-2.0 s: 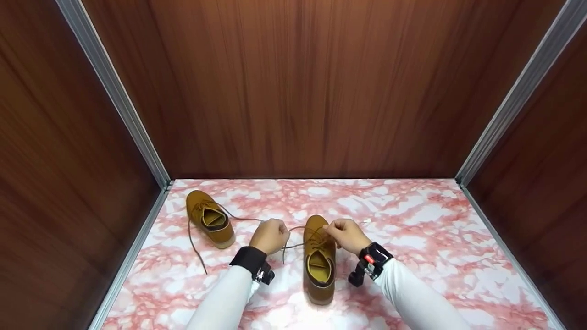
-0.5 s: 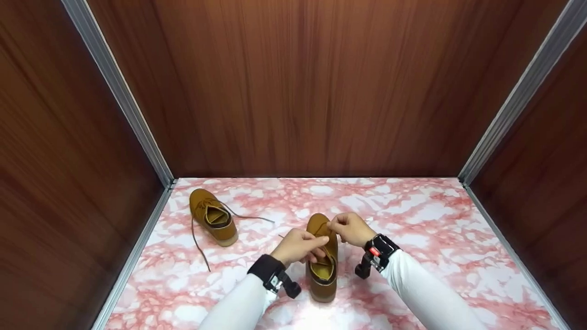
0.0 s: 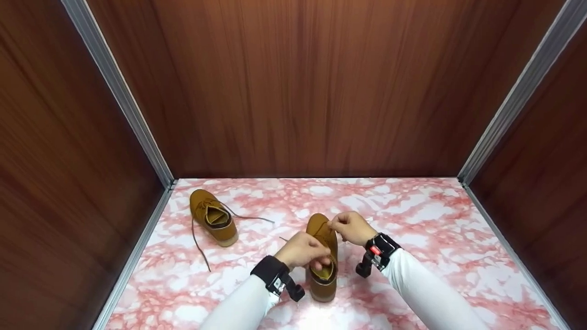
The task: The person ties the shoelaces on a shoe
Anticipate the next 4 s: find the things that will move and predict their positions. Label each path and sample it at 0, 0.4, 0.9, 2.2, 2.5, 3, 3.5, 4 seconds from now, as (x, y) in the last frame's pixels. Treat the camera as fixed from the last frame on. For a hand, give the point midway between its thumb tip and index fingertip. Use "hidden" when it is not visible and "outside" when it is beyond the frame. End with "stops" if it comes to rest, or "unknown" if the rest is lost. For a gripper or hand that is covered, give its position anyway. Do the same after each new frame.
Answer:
left hand: (333, 250) (313, 233) (325, 230) (322, 236) (320, 236) (319, 237) stops
right hand: (333, 224) (335, 225) (334, 222) (345, 233) (341, 245) (328, 251) (331, 247) (340, 248)

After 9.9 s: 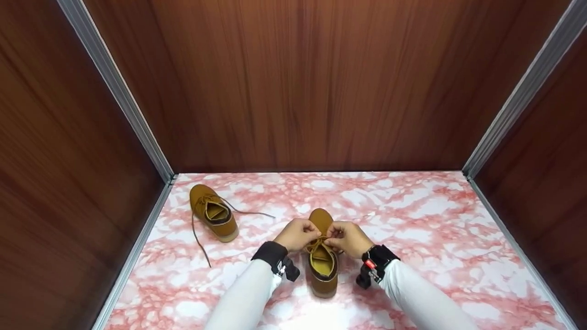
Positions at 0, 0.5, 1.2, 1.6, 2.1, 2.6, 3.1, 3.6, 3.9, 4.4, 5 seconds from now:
left hand: (323, 233) (323, 231) (322, 229) (317, 228) (309, 229) (305, 233) (310, 234) (311, 237) (309, 236) (306, 235) (301, 235)
right hand: (331, 238) (337, 237) (332, 247) (336, 237) (347, 228) (348, 231) (345, 233) (345, 234) (347, 234) (349, 233) (354, 235)

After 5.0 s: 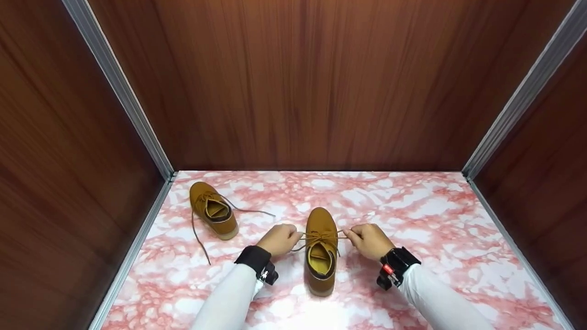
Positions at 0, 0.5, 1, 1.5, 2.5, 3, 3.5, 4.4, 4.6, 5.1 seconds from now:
left hand: (301, 234) (297, 237) (297, 238) (297, 239) (297, 244) (300, 245) (302, 243) (298, 243) (303, 247) (315, 253)
right hand: (354, 235) (358, 239) (362, 235) (362, 234) (360, 240) (355, 243) (354, 243) (355, 235) (353, 241) (339, 259)

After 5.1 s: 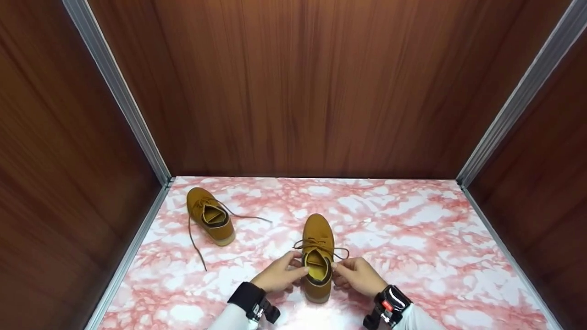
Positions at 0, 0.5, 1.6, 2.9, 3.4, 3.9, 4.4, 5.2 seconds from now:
tan lace-up shoe: (317, 258) (321, 255) (346, 222) (345, 212) stops
left hand: (312, 259) (319, 253) (347, 227) (346, 227) (347, 229) (347, 230) (327, 230) (243, 214)
right hand: (335, 265) (336, 263) (367, 224) (366, 221) (367, 219) (367, 221) (378, 220) (334, 201)

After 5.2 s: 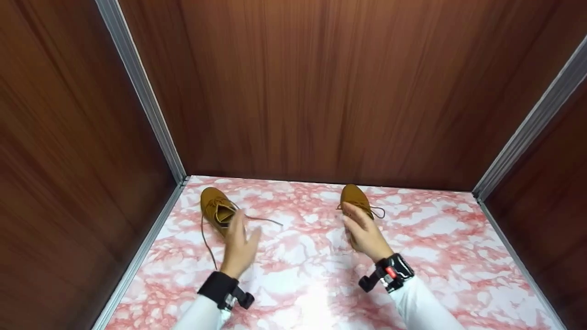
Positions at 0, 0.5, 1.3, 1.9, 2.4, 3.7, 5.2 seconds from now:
tan lace-up shoe: (220, 213) (223, 215) (229, 219) (258, 224) (281, 237) (308, 252) (309, 258)
left hand: (255, 215) (223, 213) (225, 222) (252, 233) (272, 243) (304, 247) (290, 218)
right hand: (347, 207) (320, 217) (308, 230) (297, 235) (300, 230) (328, 232) (315, 237)

